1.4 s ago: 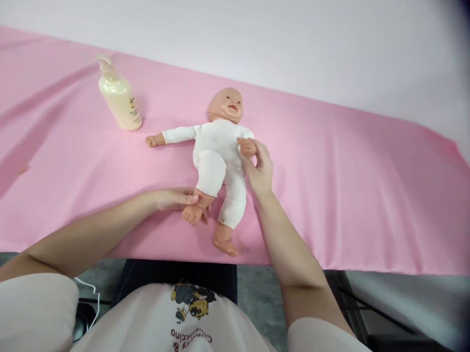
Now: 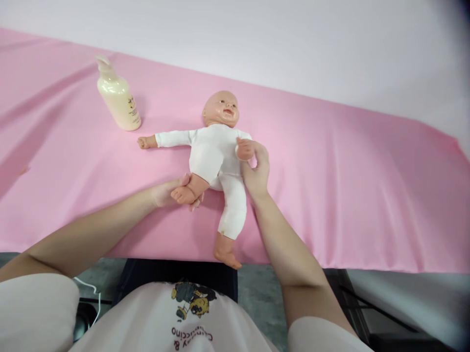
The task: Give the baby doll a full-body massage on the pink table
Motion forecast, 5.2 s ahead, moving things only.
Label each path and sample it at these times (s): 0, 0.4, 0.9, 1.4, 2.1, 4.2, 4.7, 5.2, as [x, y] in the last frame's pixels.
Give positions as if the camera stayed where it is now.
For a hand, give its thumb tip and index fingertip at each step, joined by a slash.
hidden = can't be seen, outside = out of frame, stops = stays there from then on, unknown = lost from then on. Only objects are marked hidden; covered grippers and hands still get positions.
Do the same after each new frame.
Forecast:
right hand: [240, 156]/[244, 143] [247, 152]/[258, 137] [280, 144]/[277, 141] [287, 140]/[291, 133] [294, 140]/[282, 134] unknown

